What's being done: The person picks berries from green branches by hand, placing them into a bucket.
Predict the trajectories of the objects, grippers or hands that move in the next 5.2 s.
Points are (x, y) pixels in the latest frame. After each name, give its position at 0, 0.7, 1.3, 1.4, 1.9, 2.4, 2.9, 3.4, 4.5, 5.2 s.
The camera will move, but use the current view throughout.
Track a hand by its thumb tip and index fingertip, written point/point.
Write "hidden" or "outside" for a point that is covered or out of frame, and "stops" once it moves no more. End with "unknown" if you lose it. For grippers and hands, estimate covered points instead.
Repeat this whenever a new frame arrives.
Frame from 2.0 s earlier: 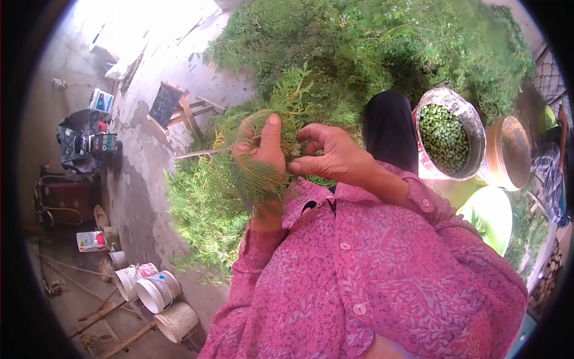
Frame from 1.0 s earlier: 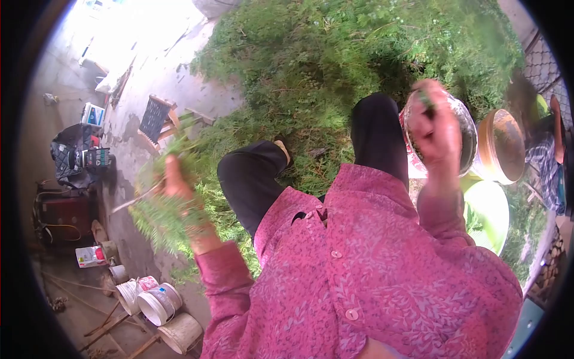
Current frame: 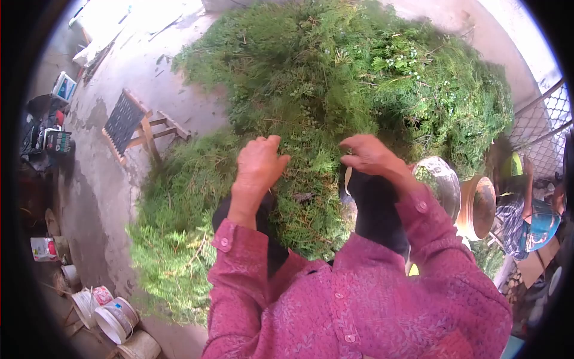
green cypress branch: hidden (297, 116) (321, 96) (326, 102) (293, 96) (285, 96) (278, 89) (275, 88) (276, 90) (278, 96)
left hand: (284, 159)/(274, 141) (287, 144)/(281, 132) (311, 101)/(282, 97) (297, 90)/(289, 96) (266, 80)/(272, 81) (251, 85)/(259, 84) (237, 92)/(246, 87) (239, 88)/(248, 84) (245, 94)/(250, 92) (247, 90)/(254, 89)
right hand: (345, 157)/(345, 145) (295, 128)/(292, 120) (309, 113)/(309, 106) (309, 124)/(307, 115) (299, 123)/(296, 106) (328, 97)/(324, 97) (309, 97)/(307, 92) (294, 102)/(296, 99) (300, 91)/(295, 96) (297, 105)/(293, 105)

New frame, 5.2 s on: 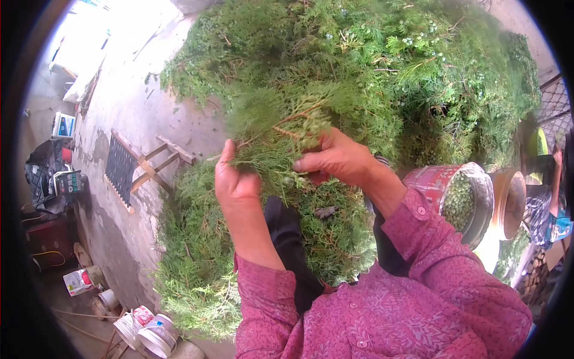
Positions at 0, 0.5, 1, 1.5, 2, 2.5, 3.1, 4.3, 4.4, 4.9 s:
green cypress branch: (274, 133) (253, 128) (261, 128) (269, 125) (267, 126) (241, 132) (265, 131) (256, 132) (257, 132) (262, 130)
left hand: (230, 138)/(240, 129) (208, 150)/(216, 138) (215, 144)/(225, 131) (223, 140)/(234, 127) (220, 143)/(232, 131) (202, 155)/(206, 143) (218, 142)/(227, 130) (205, 145)/(213, 134) (207, 142)/(215, 131) (212, 139)/(221, 129)
right hand: (298, 164)/(294, 159) (299, 153)/(294, 153) (284, 163)/(278, 145) (283, 158)/(282, 135) (283, 154)/(282, 146) (303, 157)/(302, 169) (284, 159)/(284, 157) (296, 143)/(292, 136) (297, 141)/(292, 136) (301, 141)/(299, 137)

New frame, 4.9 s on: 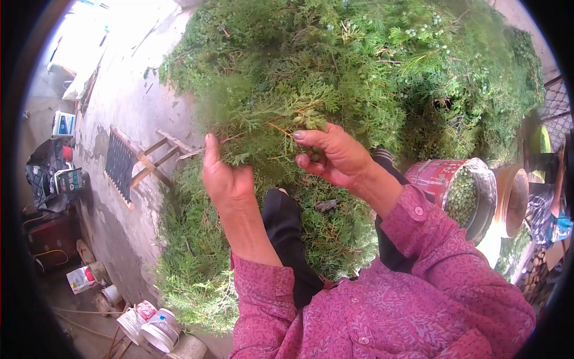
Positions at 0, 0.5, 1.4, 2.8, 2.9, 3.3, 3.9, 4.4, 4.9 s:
green cypress branch: (260, 124) (287, 192) outside outside outside outside outside outside outside
left hand: (208, 134)/(217, 123) (233, 193)/(242, 177) outside outside outside outside outside outside outside
right hand: (300, 135)/(298, 131) (332, 225)/(332, 224) (482, 233)/(480, 229) outside outside/(418, 354) (511, 245)/(518, 240) (423, 347)/(405, 333) outside/(393, 357) (427, 310)/(425, 306)

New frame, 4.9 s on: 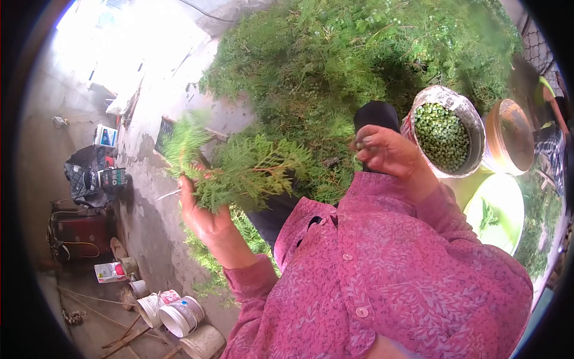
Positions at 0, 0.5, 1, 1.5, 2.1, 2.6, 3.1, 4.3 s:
green cypress branch: (238, 168) (255, 163) (238, 164) (252, 164) (246, 164) (251, 163) (208, 166) hidden
left hand: (181, 179)/(187, 165) (202, 171)/(211, 157) (184, 177)/(193, 164) (201, 171)/(208, 159) (193, 172)/(202, 163) (201, 169)/(209, 160) (173, 185)/(178, 173) (238, 157)/(225, 150)
right hand: (365, 140)/(361, 136) (312, 144)/(309, 149) (324, 153)/(316, 148) (298, 163)/(300, 162) (306, 174)/(293, 157) (299, 170)/(288, 169) (376, 138)/(372, 132) (383, 96)/(387, 94)

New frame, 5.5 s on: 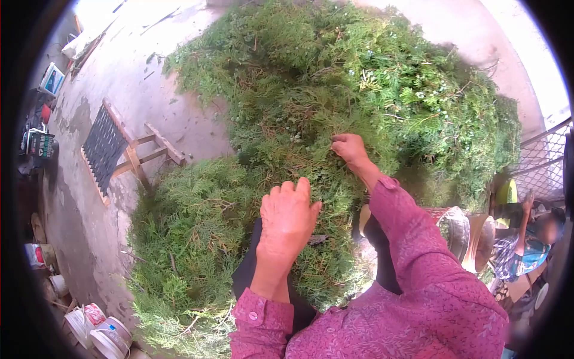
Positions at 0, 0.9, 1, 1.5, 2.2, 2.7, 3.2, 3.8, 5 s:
green cypress sprig with pale berries: (318, 139) (338, 157) (348, 159) (352, 166) (341, 168) (348, 169) (329, 179) (356, 186) (356, 204)
left hand: (314, 206)/(303, 185) (337, 164)/(335, 156) (345, 167)/(342, 159) (364, 180)/(361, 173) (336, 172)/(333, 168) (346, 174)/(342, 169) (336, 183)/(333, 177) (372, 191)/(358, 185) (365, 203)/(357, 200)
right hand: (333, 145)/(332, 139) (400, 172)/(393, 161) (405, 160)/(399, 149) (387, 170)/(385, 160) (405, 153)/(382, 154) (390, 146)/(371, 153) (414, 134)/(406, 143) (380, 166)/(372, 165) (399, 141)/(394, 142)

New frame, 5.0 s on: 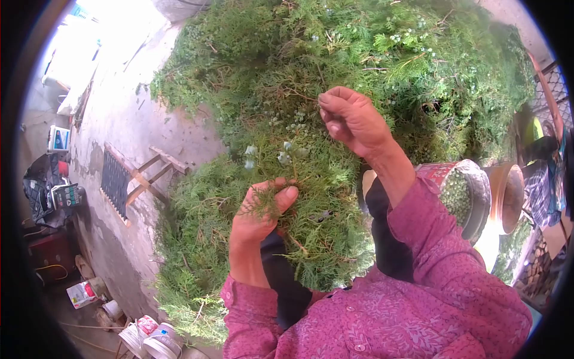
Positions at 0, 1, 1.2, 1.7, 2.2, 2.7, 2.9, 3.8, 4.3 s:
green cypress sprig with pale berries: (283, 188) (290, 213) (288, 213) (300, 236) (341, 332) outside outside outside (169, 324)
left hand: (290, 186)/(288, 183) (300, 209)/(306, 203) (295, 208)/(295, 209) (304, 226)/(299, 224) (352, 328)/(345, 321) outside/(346, 356) outside/(351, 357) outside/(359, 358) (187, 331)/(164, 322)
right hand: (319, 105)/(319, 107) (292, 163)/(286, 175) (292, 175)/(289, 179) (315, 205)/(308, 207) (373, 314)/(371, 308) (489, 214)/(487, 208) (476, 224)/(474, 218) (420, 306)/(418, 296) (477, 221)/(477, 214)

